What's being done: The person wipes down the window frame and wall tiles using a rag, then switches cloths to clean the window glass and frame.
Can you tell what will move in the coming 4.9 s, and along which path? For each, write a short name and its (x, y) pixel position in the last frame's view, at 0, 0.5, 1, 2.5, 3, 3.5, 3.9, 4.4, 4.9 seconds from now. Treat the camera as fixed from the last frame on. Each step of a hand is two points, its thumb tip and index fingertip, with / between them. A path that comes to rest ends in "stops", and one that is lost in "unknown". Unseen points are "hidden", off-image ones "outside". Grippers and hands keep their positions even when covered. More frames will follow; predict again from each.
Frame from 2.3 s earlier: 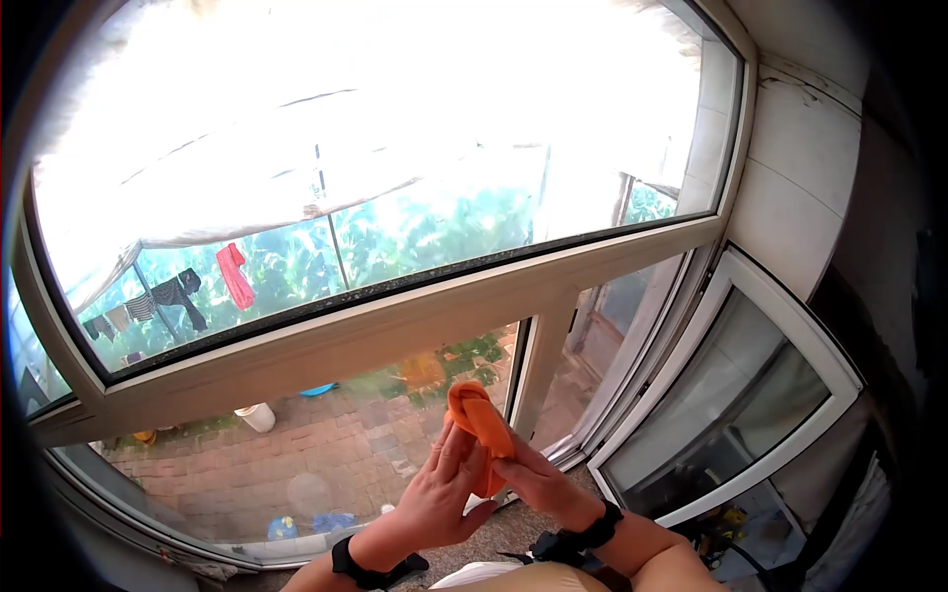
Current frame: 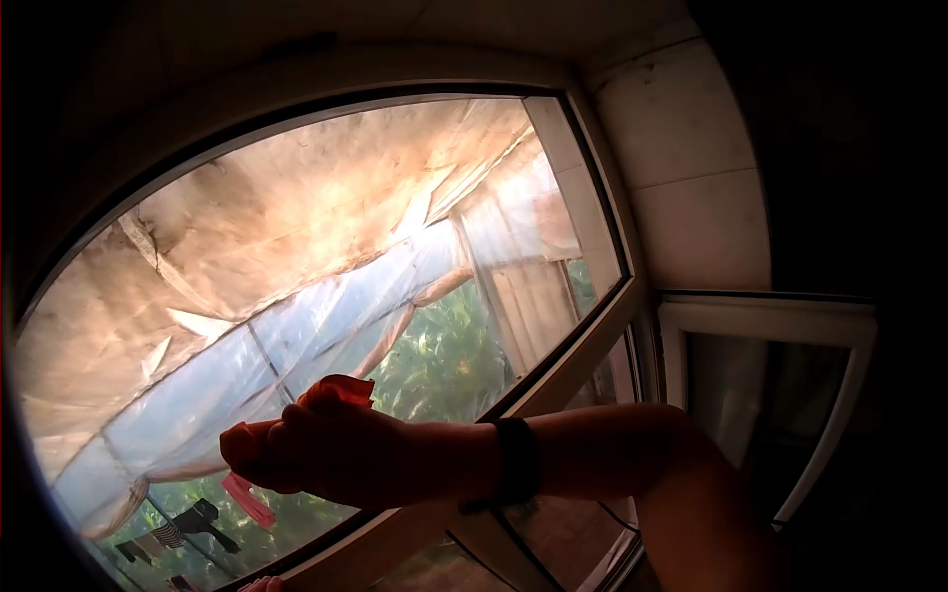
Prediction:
orange cleaning cloth: (304, 417) (384, 232) (458, 113) hidden (614, 249) (556, 345) (296, 548) (486, 421) (623, 276)

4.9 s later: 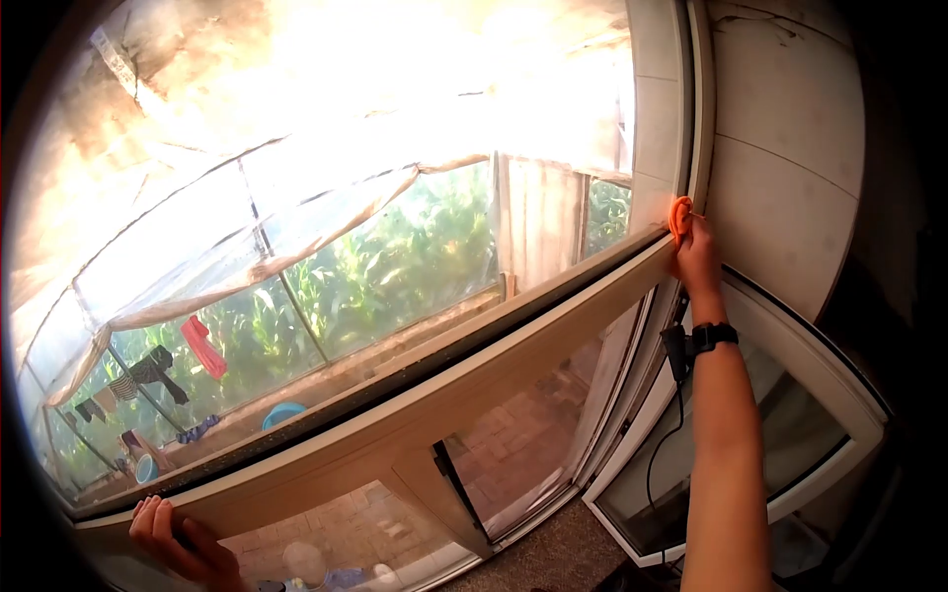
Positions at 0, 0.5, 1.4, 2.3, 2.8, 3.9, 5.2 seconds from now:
orange cleaning cloth: (678, 221) (426, 416) (688, 223) hidden hidden hidden hidden
right hand: (685, 222)/(682, 211) (428, 443)/(408, 408) (684, 238)/(687, 226) unknown

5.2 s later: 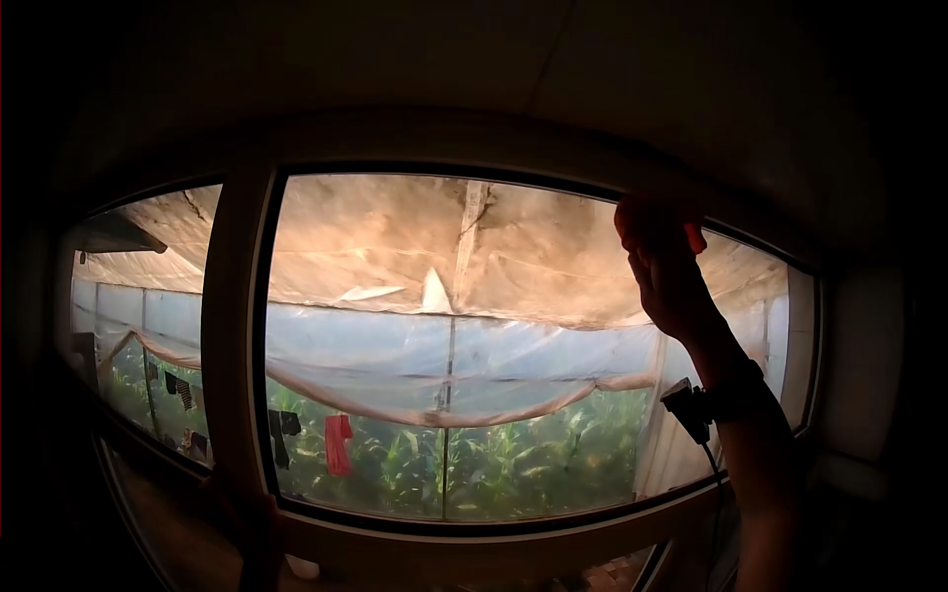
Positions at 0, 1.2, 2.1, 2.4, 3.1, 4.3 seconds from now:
orange cleaning cloth: (656, 226) (804, 280) (754, 256) (532, 199) (287, 422) (796, 417)
left hand: (266, 496)/(216, 464) (249, 500)/(226, 484) (278, 503)/(231, 500) (288, 522)/(238, 509) (248, 498)/(217, 469) (234, 483)/(205, 463)
right hand: (642, 249)/(636, 232) (801, 280)/(798, 270) (753, 263)/(747, 249) (527, 237)/(499, 200) (292, 468)/(263, 454) (796, 422)/(799, 407)

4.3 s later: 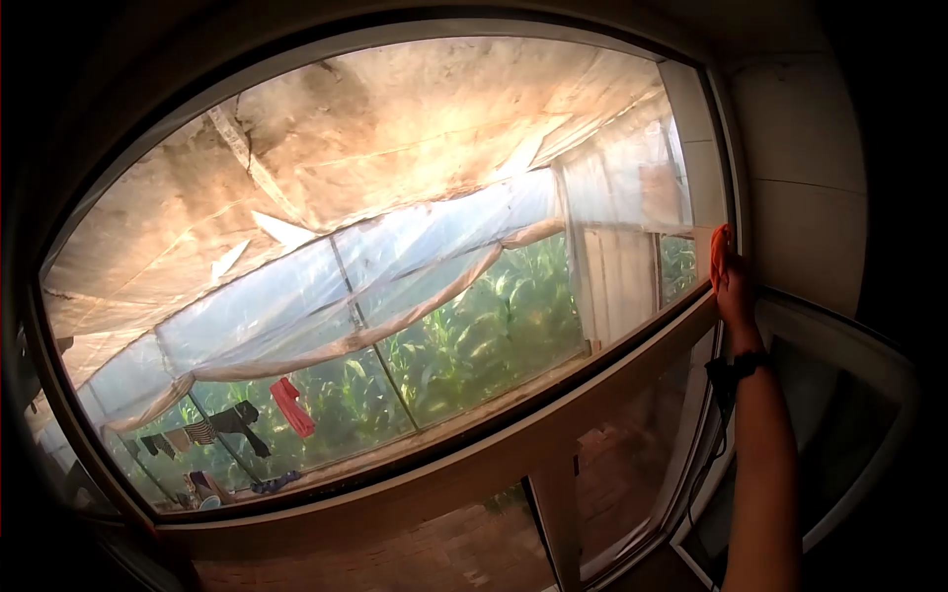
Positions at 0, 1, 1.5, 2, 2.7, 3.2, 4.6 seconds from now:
orange cleaning cloth: (720, 256) (241, 414) (410, 258) (627, 109) (699, 114) (659, 76) (373, 47)
right hand: (721, 263)/(721, 242) (254, 464)/(232, 448) unknown

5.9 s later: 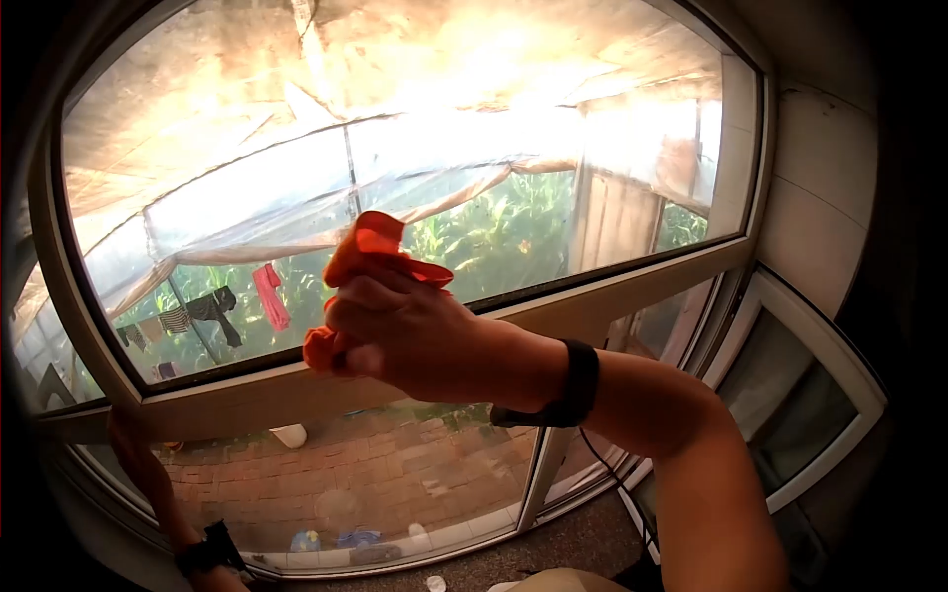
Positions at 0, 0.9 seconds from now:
orange cleaning cloth: (367, 281) (745, 240)
left hand: (126, 421)/(114, 401) (110, 399)/(98, 388)
right hand: (358, 364)/(359, 358) (748, 243)/(742, 230)

